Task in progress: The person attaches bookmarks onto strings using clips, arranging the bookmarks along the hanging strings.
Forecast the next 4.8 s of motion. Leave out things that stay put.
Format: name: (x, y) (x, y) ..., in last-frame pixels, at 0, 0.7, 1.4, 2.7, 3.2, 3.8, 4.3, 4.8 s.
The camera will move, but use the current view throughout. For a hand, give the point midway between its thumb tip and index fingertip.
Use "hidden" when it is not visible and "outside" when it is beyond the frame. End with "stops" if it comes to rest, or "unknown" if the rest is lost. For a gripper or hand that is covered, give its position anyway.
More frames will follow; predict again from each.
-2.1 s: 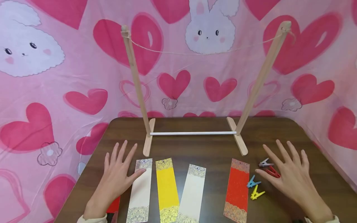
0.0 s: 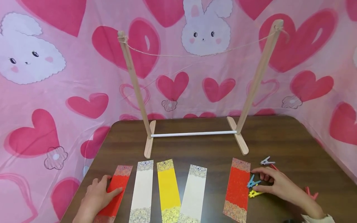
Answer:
red bookmark: (114, 194) (116, 196) (115, 186) (125, 168) (124, 158) (123, 144) (127, 134) (123, 124)
blue clip: (253, 182) (254, 183) (248, 184) (262, 162) (257, 151) (239, 139) (225, 127) (211, 105)
left hand: (114, 186) (112, 202) (114, 184) (122, 170) (122, 160) (120, 146) (123, 136) (121, 124)
right hand: (254, 182) (261, 184) (257, 186) (268, 165) (264, 154) (244, 141) (228, 130) (216, 106)

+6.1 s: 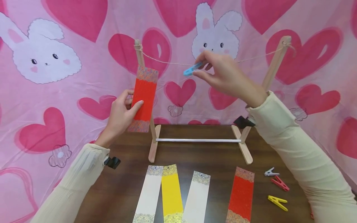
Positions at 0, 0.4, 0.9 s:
red bookmark: (143, 100) (147, 94) (148, 94)
blue clip: (192, 69) (177, 60) (162, 59)
left hand: (140, 99) (143, 93) (145, 93)
right hand: (195, 70) (182, 58) (166, 55)

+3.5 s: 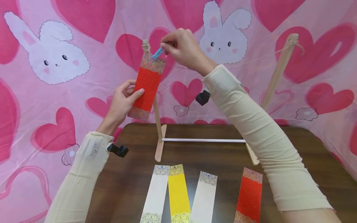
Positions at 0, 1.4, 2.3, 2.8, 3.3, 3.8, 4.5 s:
left hand: (142, 87) (133, 119) (144, 148) (143, 161) (150, 179) (161, 177) (160, 177)
right hand: (159, 44) (196, 77) (232, 132) (257, 152) (276, 176) (281, 190) (285, 201)

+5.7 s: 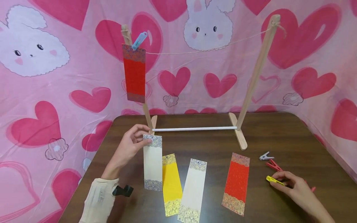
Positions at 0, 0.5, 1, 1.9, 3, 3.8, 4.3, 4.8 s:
white bookmark: (153, 163) (148, 151) (157, 149) (152, 130) (145, 110) (157, 94) stops
yellow clip: (274, 181) (274, 184) (278, 178) (272, 135) (246, 104) (223, 71) (189, 52) (160, 45)
left hand: (149, 136) (144, 132) (155, 144) (147, 125) (139, 102) (151, 86) (153, 81) (154, 83)
right hand: (274, 183) (274, 181) (281, 183) (280, 137) (255, 109) (229, 74) (194, 51) (161, 41)

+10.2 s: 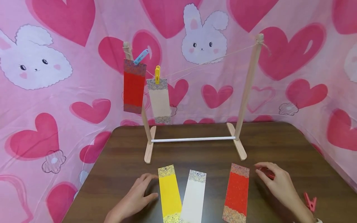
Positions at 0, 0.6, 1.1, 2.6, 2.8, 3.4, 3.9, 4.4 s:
yellow bookmark: (170, 195) (170, 195) (173, 198) (169, 166) (170, 164) (172, 164) (174, 161) (174, 155)
red clip: (268, 173) (275, 176) (275, 177) (276, 176) (278, 177) (275, 171) (270, 154) (262, 142)
left hand: (158, 188) (166, 175) (163, 181) (161, 150) (162, 149) (165, 149) (168, 144) (169, 136)
right hand: (258, 171) (273, 177) (273, 179) (275, 175) (276, 176) (276, 167) (273, 152) (266, 140)

